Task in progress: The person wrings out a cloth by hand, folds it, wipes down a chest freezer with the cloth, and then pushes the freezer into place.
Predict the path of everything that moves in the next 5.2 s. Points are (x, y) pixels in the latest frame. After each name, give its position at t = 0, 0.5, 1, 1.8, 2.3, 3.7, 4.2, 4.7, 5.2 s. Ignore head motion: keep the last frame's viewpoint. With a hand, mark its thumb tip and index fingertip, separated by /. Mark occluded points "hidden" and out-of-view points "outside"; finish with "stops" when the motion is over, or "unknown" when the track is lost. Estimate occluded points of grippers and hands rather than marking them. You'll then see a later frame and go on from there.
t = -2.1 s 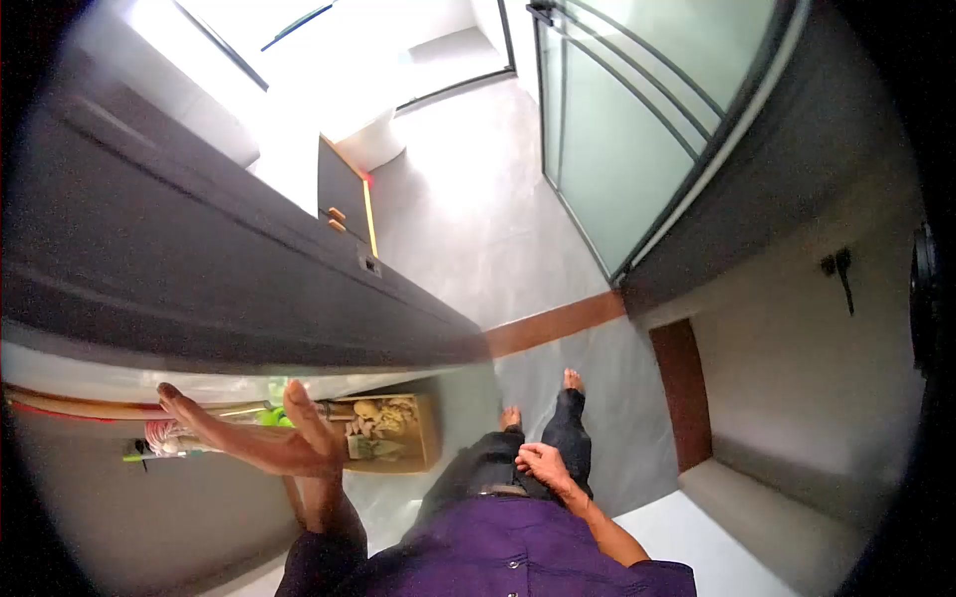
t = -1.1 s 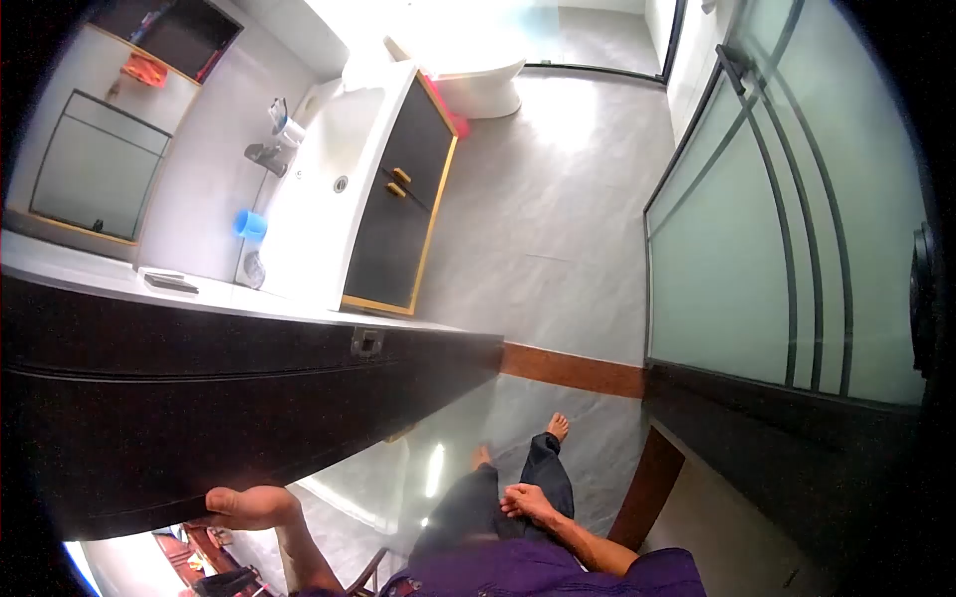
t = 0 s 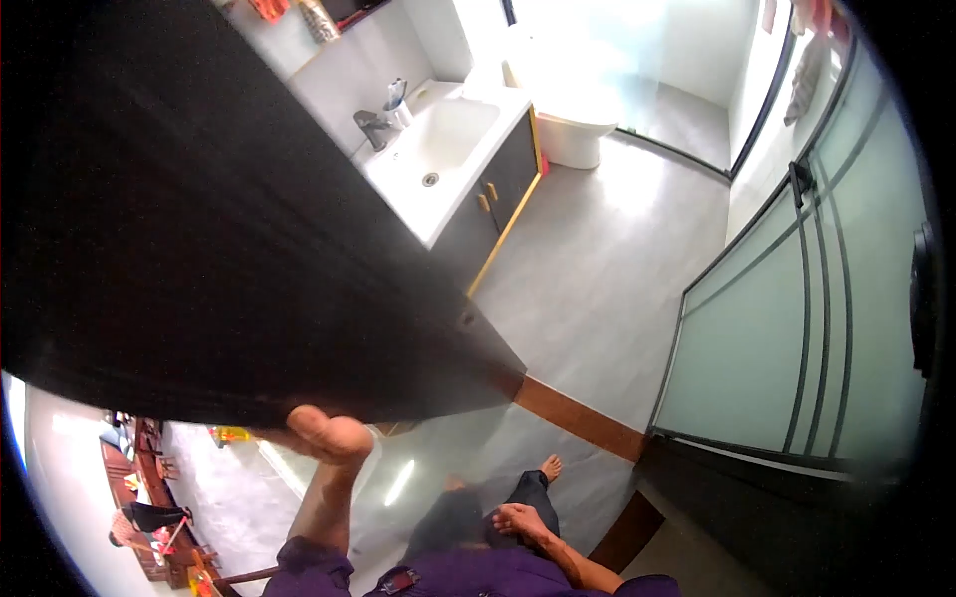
left hand: (295, 410)/(235, 387) (360, 440)/(307, 403) (347, 530)/(350, 526) (297, 529)/(308, 531) (251, 528)/(256, 529) (247, 560)/(251, 558) (230, 584)/(233, 582) (229, 577)/(234, 577) outside
right hand: (500, 506)/(495, 510) (442, 530)/(445, 524) (383, 500)/(391, 498) (271, 490)/(279, 490) (241, 490)/(249, 487) (201, 542)/(201, 540) (192, 537)/(191, 536) (190, 554)/(190, 553) (194, 557)/(196, 557)

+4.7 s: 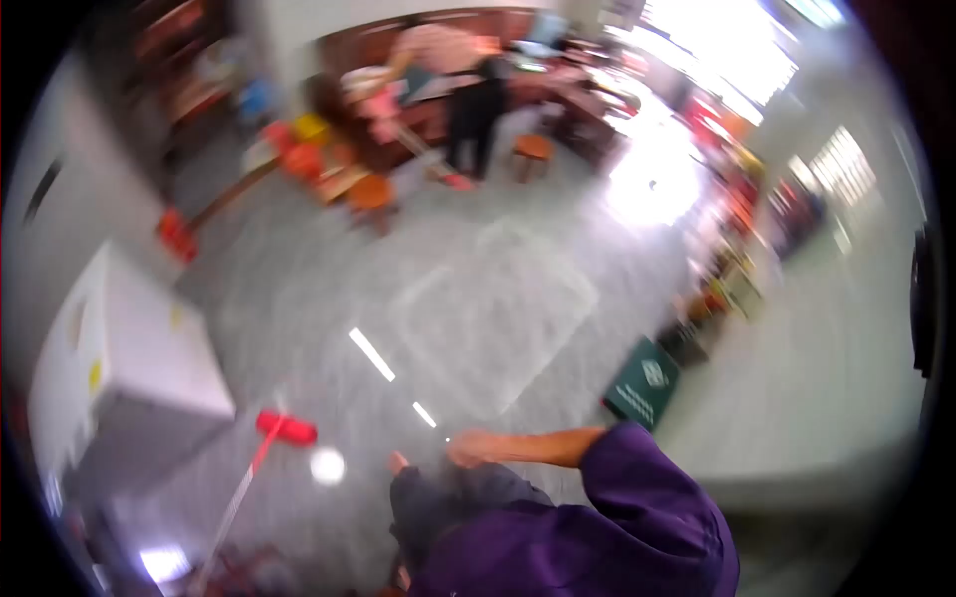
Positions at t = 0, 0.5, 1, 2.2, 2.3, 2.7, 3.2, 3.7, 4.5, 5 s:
left hand: (406, 542)/(407, 547) (315, 475)/(318, 484) (377, 461)/(372, 469) (294, 410)/(297, 417) (281, 407)/(286, 414) (238, 372)/(249, 379) (203, 318)/(212, 324) (145, 268)/(143, 272) (98, 264)/(86, 270) unknown
right hand: (444, 450)/(451, 455) (439, 466)/(441, 468) (463, 408)/(463, 414) (357, 333)/(361, 341) (341, 326)/(345, 333) (300, 284)/(302, 292) (236, 245)/(238, 254) (202, 232)/(204, 239) (156, 219)/(161, 227) (112, 244)/(121, 253)

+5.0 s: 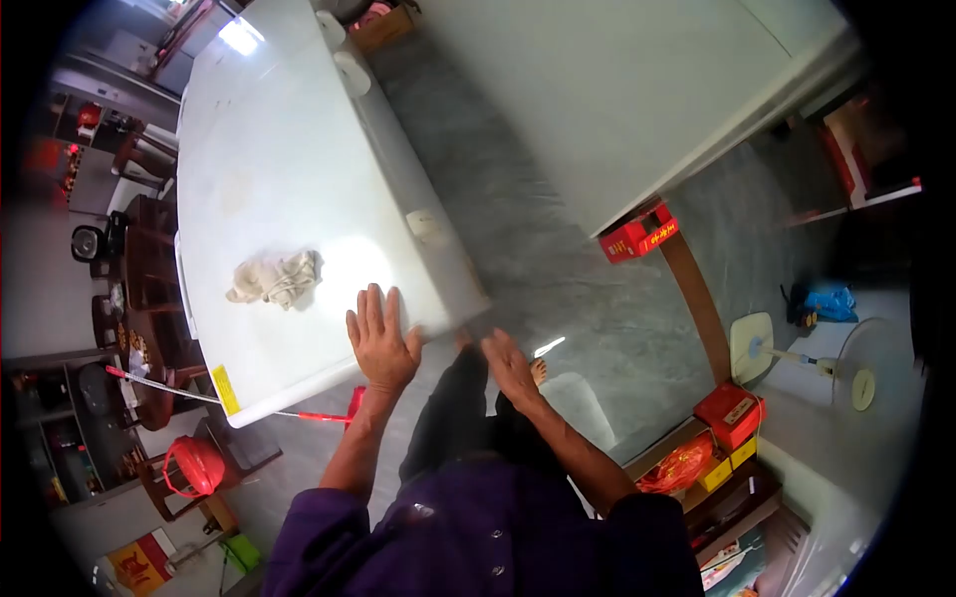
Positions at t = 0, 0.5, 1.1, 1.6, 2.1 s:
right hand: (486, 341)/(492, 329) (427, 313)/(455, 289) (426, 322)/(449, 278) (433, 315)/(454, 288) (426, 301)/(449, 279)

